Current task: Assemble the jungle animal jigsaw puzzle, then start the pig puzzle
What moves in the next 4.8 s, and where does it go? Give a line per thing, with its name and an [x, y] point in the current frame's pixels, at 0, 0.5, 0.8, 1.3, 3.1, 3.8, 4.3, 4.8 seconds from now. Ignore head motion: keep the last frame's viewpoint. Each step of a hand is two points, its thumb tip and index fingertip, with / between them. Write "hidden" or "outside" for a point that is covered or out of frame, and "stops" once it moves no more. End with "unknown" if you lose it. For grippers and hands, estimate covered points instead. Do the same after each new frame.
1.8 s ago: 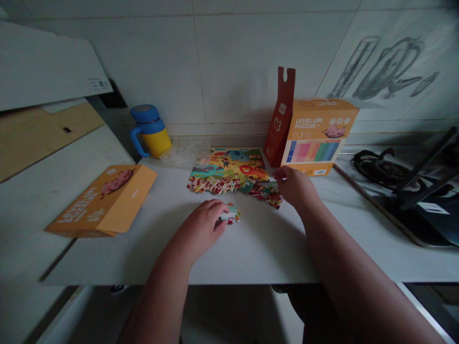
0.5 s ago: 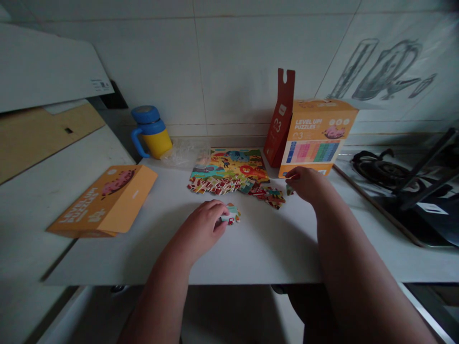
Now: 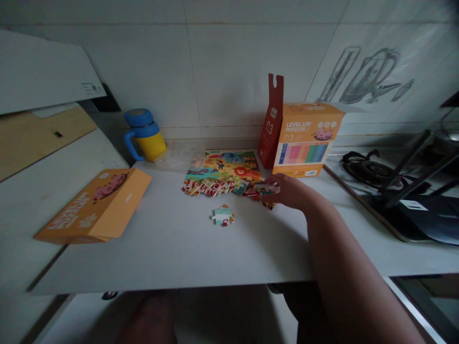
mint and white puzzle piece: [222, 216] [222, 216] [225, 216] [223, 217] [200, 208] stops
right hand: [265, 195]/[267, 185] [269, 190]/[271, 188] [253, 191]/[252, 188] [257, 192]/[256, 193] unknown

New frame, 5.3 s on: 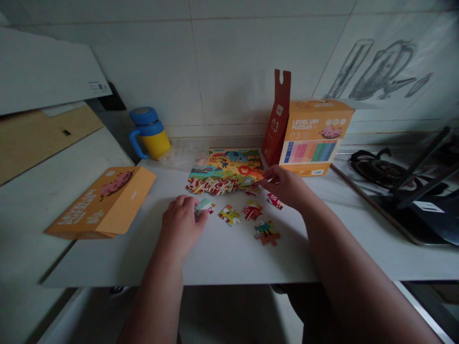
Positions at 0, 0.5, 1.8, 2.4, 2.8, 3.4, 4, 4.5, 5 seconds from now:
pink and brown pig puzzle piece: hidden [267, 187] hidden [335, 212] stops
brown and red patterned puzzle piece: hidden hidden [196, 189] [160, 203] stops
left hand: [202, 210]/[198, 206] [202, 210]/[198, 206] [194, 197]/[204, 187] [202, 198]/[207, 183] [186, 189]/[195, 185] [181, 193]/[188, 187] [208, 194]/[213, 184] [205, 193]/[209, 183] [197, 187]/[200, 179]

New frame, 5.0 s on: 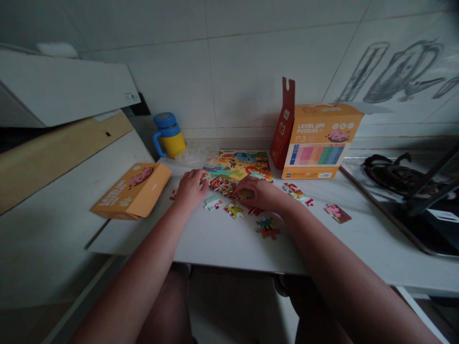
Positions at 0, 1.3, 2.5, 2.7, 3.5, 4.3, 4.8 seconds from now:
left hand: [207, 183]/[210, 176] [219, 196]/[219, 189] [211, 190]/[210, 187] [211, 189]/[210, 188] [213, 191]/[212, 188] [213, 192]/[214, 189] [215, 192]/[211, 183]
right hand: [242, 200]/[235, 195] [258, 183]/[261, 174] [267, 182]/[273, 180] [263, 183]/[267, 178] [256, 184]/[259, 182] [255, 186]/[256, 179] [248, 189]/[248, 177]

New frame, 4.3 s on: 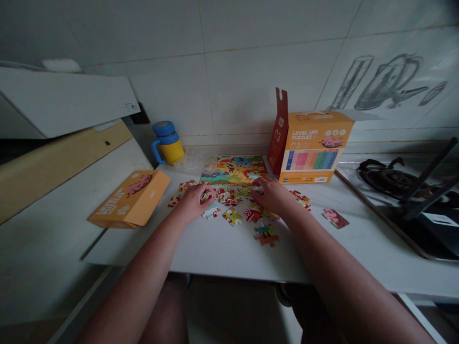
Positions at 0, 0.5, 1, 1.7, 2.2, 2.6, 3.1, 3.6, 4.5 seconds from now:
mint and red puzzle piece: hidden hidden hidden hidden hidden [219, 194] [219, 194] [218, 192] [217, 185]
left hand: [212, 198]/[212, 195] [214, 198]/[209, 190] [227, 181]/[226, 178] [221, 201]/[219, 193] [219, 198]/[218, 190] [211, 186]/[210, 183] [208, 183]/[213, 183] [225, 200]/[219, 194] [216, 187]/[214, 184]
right hand: [253, 192]/[254, 185] [246, 195]/[246, 183] [253, 185]/[252, 184] [257, 201]/[260, 194] [263, 184]/[265, 182] [270, 183]/[270, 180] [267, 183]/[270, 181] [252, 196]/[254, 188] [238, 205]/[238, 194]

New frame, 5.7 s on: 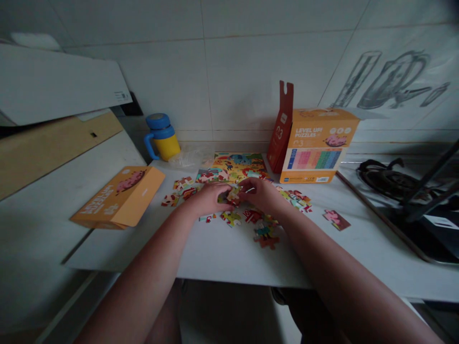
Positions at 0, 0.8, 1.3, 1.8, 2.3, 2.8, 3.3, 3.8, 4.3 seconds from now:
orange and lime puzzle piece: hidden [228, 202] [228, 202] [228, 202] [228, 201] [226, 199] [188, 222] [173, 234] [173, 234]
left hand: [233, 209]/[236, 192] [220, 182]/[218, 176] [223, 192]/[227, 181] [219, 193]/[219, 187] [227, 213]/[225, 199] [225, 206]/[223, 196] [193, 212]/[190, 212] [180, 197]/[182, 191] [185, 203]/[187, 200]
right hand: [240, 196]/[239, 188] [249, 183]/[250, 182] [242, 190]/[244, 192] [252, 192]/[250, 193] [243, 201]/[239, 197] [237, 206]/[233, 196] [240, 204]/[236, 196] [235, 203]/[230, 199] [233, 206]/[228, 202]

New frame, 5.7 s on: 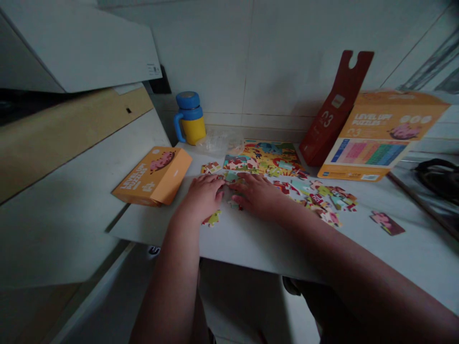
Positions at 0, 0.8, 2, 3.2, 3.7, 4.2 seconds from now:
left hand: [222, 192]/[227, 184] [224, 193]/[224, 181] [209, 172]/[209, 169] stops
right hand: [234, 198]/[230, 186] [244, 193]/[246, 186] [250, 179]/[250, 180] [331, 225]/[327, 219] [318, 220]/[313, 203] [336, 219]/[338, 209]

